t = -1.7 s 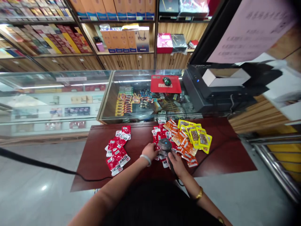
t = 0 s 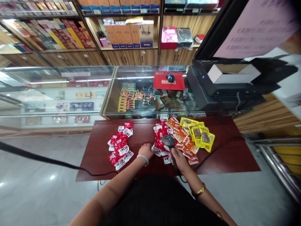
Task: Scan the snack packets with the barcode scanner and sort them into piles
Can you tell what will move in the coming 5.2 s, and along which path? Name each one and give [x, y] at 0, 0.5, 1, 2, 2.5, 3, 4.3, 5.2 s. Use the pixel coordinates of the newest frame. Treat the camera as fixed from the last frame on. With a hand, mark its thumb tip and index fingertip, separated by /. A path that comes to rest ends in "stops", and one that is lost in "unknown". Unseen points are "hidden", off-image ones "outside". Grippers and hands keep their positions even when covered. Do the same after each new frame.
handheld barcode scanner: [168, 142] [162, 142] [143, 146] [162, 142] [148, 147] [146, 149] [178, 142] [154, 145]
red and white snack packet: [158, 149] [149, 146] [133, 145] [122, 147] hidden hidden hidden hidden
red and white snack packet: hidden hidden hidden [156, 151] [137, 146] hidden [115, 141] [115, 141]
red and white snack packet: hidden hidden hidden hidden hidden hidden [164, 136] [126, 150]
left hand: [156, 150]/[152, 148] [147, 149]/[148, 149] [130, 149]/[131, 148] [151, 148]/[151, 149] [130, 146]/[131, 147] unknown
right hand: [172, 148]/[171, 153] [165, 149]/[165, 154] [147, 152]/[148, 153] [166, 148]/[166, 153] [153, 152]/[153, 156] [151, 155]/[151, 156] [181, 149]/[179, 154] unknown

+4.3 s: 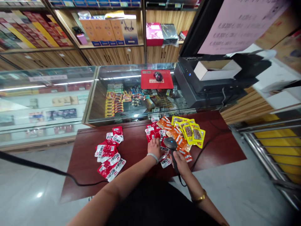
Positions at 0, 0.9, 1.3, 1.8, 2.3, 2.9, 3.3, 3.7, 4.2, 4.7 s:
handheld barcode scanner: [170, 144] [146, 151] [135, 154] [162, 145] [152, 148] [144, 154] [156, 148] [165, 146] [149, 149] [138, 154]
red and white snack packet: [157, 139] [116, 159] [112, 159] [116, 154] [116, 154] hidden hidden hidden hidden hidden
red and white snack packet: hidden hidden hidden [152, 134] [148, 139] [107, 146] [105, 148] [105, 148] [105, 148] hidden
red and white snack packet: hidden hidden hidden hidden hidden hidden [151, 140] [156, 144] [136, 144] [103, 148]
left hand: [166, 150]/[160, 139] [120, 160]/[120, 163] [115, 163]/[108, 160] [154, 137]/[153, 139] [146, 139]/[145, 138] [109, 148]/[104, 146] [146, 145]/[146, 141] [158, 149]/[153, 142] [137, 145]/[132, 145] [111, 147]/[98, 146]

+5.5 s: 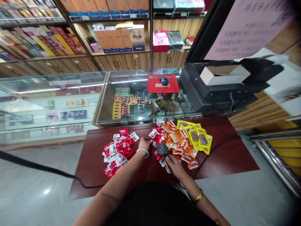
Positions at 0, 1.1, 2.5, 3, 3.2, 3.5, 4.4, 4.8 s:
handheld barcode scanner: [163, 150] [143, 153] [161, 152] [164, 151] [157, 155] [145, 162] [163, 152] [168, 151]
red and white snack packet: [156, 136] [132, 150] [122, 157] [122, 157] hidden hidden hidden hidden
red and white snack packet: hidden hidden [155, 151] [159, 154] [148, 148] [139, 149] [123, 148] [123, 148]
red and white snack packet: hidden hidden hidden hidden hidden hidden [158, 142] [161, 148]
left hand: [152, 140]/[148, 139] [133, 150]/[128, 149] [153, 154]/[154, 149] [159, 159]/[158, 152] [146, 151]/[144, 150] [135, 153]/[134, 152] [157, 146]/[154, 141] [154, 146]/[154, 145]
right hand: [166, 157]/[163, 159] [148, 159]/[148, 161] [165, 158]/[164, 162] [168, 159]/[166, 161] unknown

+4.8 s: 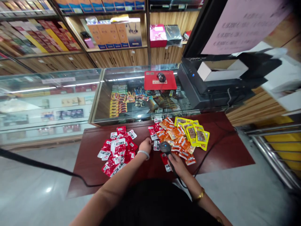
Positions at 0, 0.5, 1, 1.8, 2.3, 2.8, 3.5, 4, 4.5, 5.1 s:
handheld barcode scanner: [166, 148] [163, 147] [158, 152] [133, 154] [156, 140] [156, 138] [138, 146] [159, 135] [165, 136] hidden
red and white snack packet: [159, 146] [159, 147] [147, 146] [108, 155] hidden hidden hidden hidden hidden hidden
red and white snack packet: hidden [153, 133] [153, 133] [153, 133] [153, 131] [137, 137] [114, 146] stops
left hand: [152, 143]/[151, 143] [158, 145]/[156, 143] [144, 145]/[144, 146] [110, 154]/[106, 153] [151, 136]/[150, 134] unknown
right hand: [169, 155]/[167, 158] [167, 155]/[165, 157] [162, 159]/[162, 163] [138, 161]/[138, 159] [160, 146]/[159, 149] [160, 143]/[159, 147] [143, 152]/[142, 153] [163, 141]/[162, 145] [169, 142]/[167, 145] unknown

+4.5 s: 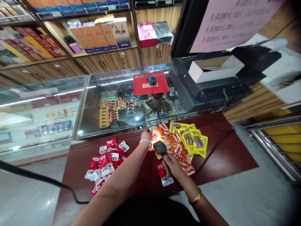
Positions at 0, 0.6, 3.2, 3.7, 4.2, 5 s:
handheld barcode scanner: [160, 148] hidden [122, 182] [131, 176] [161, 159] [154, 159]
red and white snack packet: [165, 175] [165, 175] [120, 174] [102, 162] hidden hidden
orange snack packet: [157, 152] [157, 152] [157, 152] [157, 152] [155, 155] [129, 155]

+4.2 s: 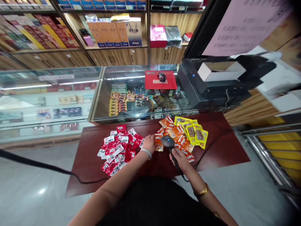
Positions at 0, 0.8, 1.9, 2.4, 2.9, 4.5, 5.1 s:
handheld barcode scanner: [168, 142] [161, 142] [157, 136] [167, 137] [147, 142] [172, 144] [149, 151]
orange snack packet: [159, 143] [135, 142] [137, 127] stops
orange snack packet: [165, 123] [165, 123] [165, 123] [161, 123] [139, 133] stops
orange snack packet: hidden hidden hidden hidden [167, 137] [165, 139] [140, 143]
left hand: [158, 144]/[156, 135] [135, 143]/[133, 134] [148, 124]/[147, 122] [160, 124]/[159, 123] [139, 137]/[137, 138] [162, 139]/[161, 138] [140, 144]/[140, 143]
right hand: [172, 149]/[172, 155] [166, 148]/[166, 153] [160, 141]/[160, 145] [171, 143]/[171, 148] [152, 147]/[150, 148] [177, 150]/[175, 155] [155, 157]/[153, 155]

